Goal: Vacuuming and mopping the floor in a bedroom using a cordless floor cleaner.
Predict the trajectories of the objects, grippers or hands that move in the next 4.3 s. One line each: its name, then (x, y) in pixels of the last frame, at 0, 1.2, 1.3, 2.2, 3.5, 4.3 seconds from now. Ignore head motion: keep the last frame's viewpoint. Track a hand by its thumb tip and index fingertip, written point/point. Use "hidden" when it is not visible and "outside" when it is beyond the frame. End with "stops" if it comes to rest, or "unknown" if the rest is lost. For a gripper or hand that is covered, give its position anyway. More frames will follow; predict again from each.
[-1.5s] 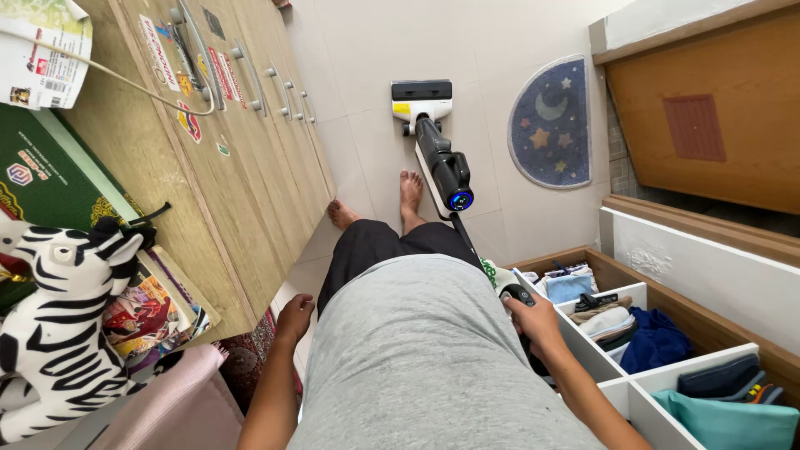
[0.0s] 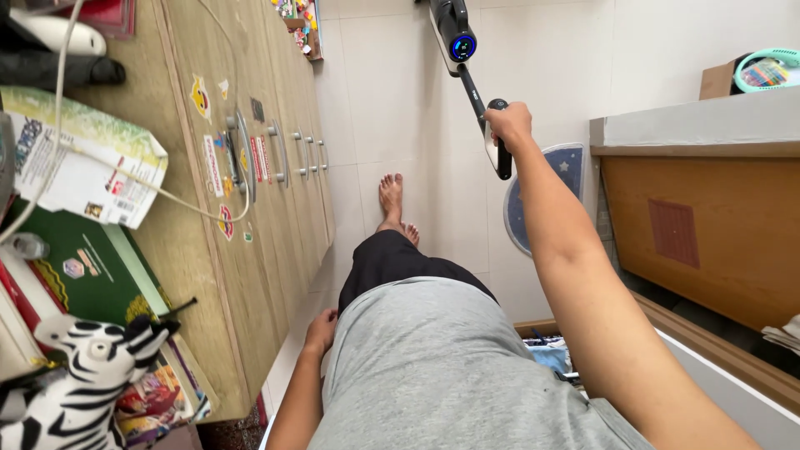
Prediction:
cordless floor cleaner: (455, 31) (464, 208) (463, 214) (507, 99) (571, 28) (559, 158)
left hand: (338, 314)/(338, 311) (348, 217)/(346, 215) (348, 217)/(346, 214) (349, 226)/(347, 222) (393, 265)/(387, 260) (405, 236)/(400, 231)
right hand: (487, 116)/(495, 124) (513, 367)/(519, 357) (504, 375)/(511, 365) (545, 222)/(550, 229) (586, 123)/(589, 134) (595, 303)/(604, 303)

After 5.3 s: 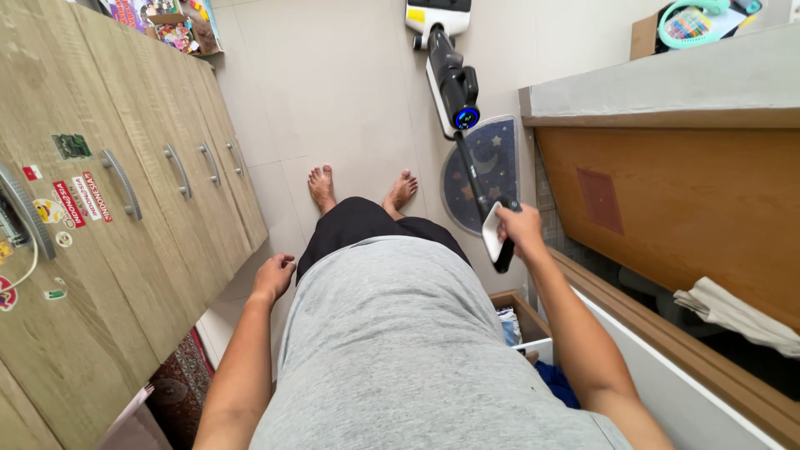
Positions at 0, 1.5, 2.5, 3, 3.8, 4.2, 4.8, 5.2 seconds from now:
cordless floor cleaner: (454, 87) (474, 70) (482, 145) (483, 31) outside outside outside outside
left hand: (293, 262)/(290, 257) (326, 255)/(322, 250) (324, 242)/(320, 239) (314, 179)/(312, 176) (282, 150)/(281, 150) (279, 148)/(278, 148) (282, 155)/(281, 154) (281, 143)/(281, 143)
right hand: (497, 211)/(501, 216) (502, 190)/(505, 201) (519, 279)/(522, 289) (508, 162)/(515, 173) (493, 2)/(499, 15) outside outside outside

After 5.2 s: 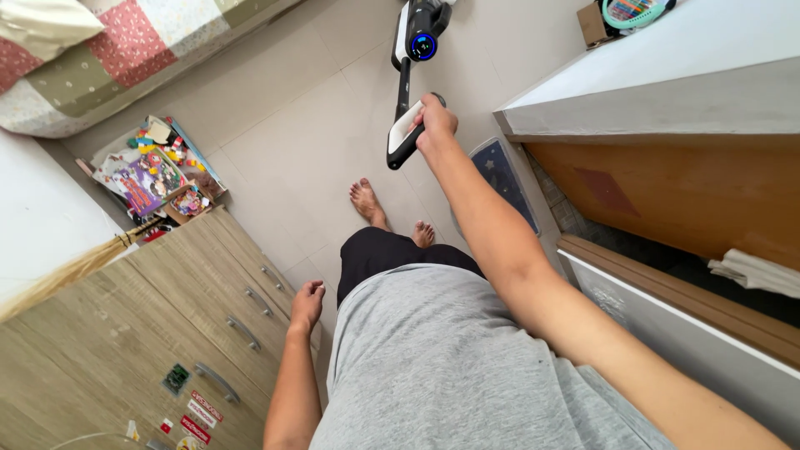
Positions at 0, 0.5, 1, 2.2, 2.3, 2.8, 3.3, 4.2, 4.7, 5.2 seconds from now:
cordless floor cleaner: (421, 31) (458, 49) (467, 155) (482, 118) (486, 105) (519, 9) outside (461, 11) (425, 18) outside
left hand: (322, 285)/(320, 281) (308, 301)/(306, 297) (333, 252)/(330, 247) (299, 260)/(296, 256) (296, 263)/(293, 259) (282, 234)/(279, 231) (288, 140)/(284, 137) outside outside outside
right hand: (424, 95)/(426, 106) (472, 142)/(474, 155) (494, 291)/(504, 294) (505, 229)/(509, 241) (502, 212)/(506, 226) (510, 112)/(513, 123) (543, 44)/(543, 56) (391, 129)/(387, 147) (338, 125)/(327, 138) (390, 98)/(383, 111)

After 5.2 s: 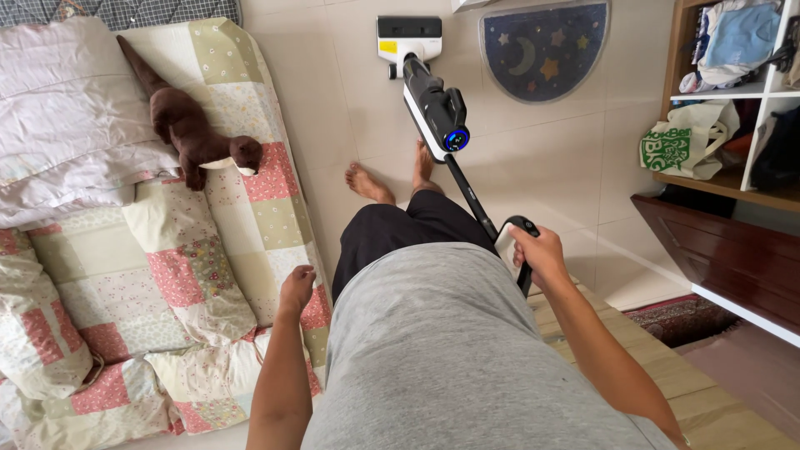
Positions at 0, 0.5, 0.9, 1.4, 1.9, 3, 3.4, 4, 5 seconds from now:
cordless floor cleaner: (441, 115) (458, 56) (471, 3) outside outside (497, 71) outside outside (484, 100)
left hand: (313, 272)/(310, 266) (325, 267)/(322, 261) (340, 267)/(335, 262) (350, 273)/(345, 269) (347, 277)/(343, 272) (346, 253)/(342, 249) (350, 263)/(345, 258) (353, 278)/(348, 274) (362, 261)/(358, 257)
right hand: (511, 227)/(521, 239) (516, 161)/(522, 172) (521, 102)/(527, 113) (513, 43)/(519, 59) (511, 55)/(515, 72) (547, 186)/(555, 202) (520, 105)/(529, 122) (493, 86)/(501, 100) (618, 181)/(633, 172)

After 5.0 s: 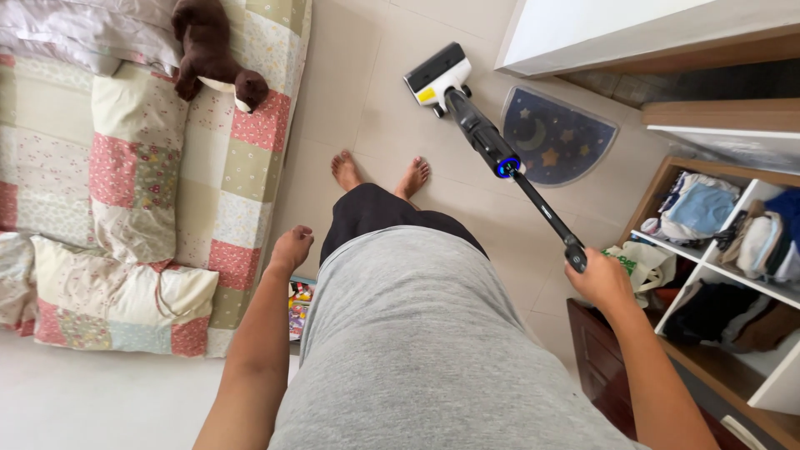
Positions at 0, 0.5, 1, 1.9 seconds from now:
cordless floor cleaner: (488, 143) (448, 90) (414, 66) (448, 149)
left hand: (310, 236)/(308, 231) (309, 258)/(306, 254) (310, 271)/(307, 267) (318, 253)/(316, 249)
right hand: (567, 264)/(581, 263) (536, 193)/(550, 190) (481, 160)/(494, 170) (537, 262)/(551, 256)

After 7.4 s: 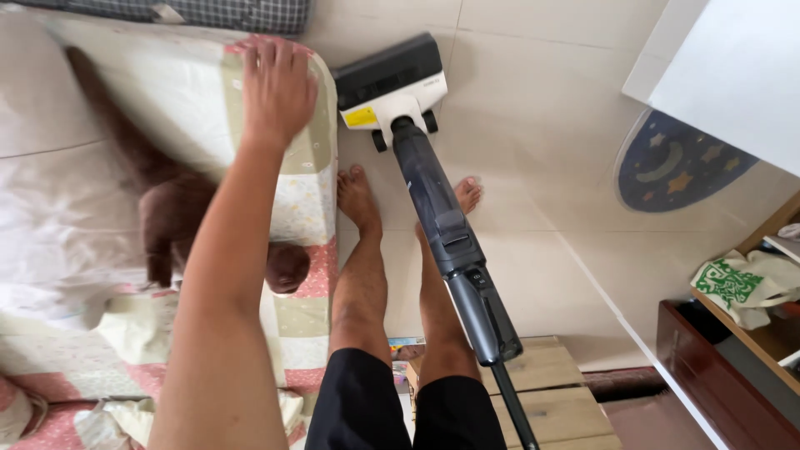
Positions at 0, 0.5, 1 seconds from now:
left hand: (312, 77)/(300, 56) (303, 378)/(290, 365) (292, 411)/(290, 395)

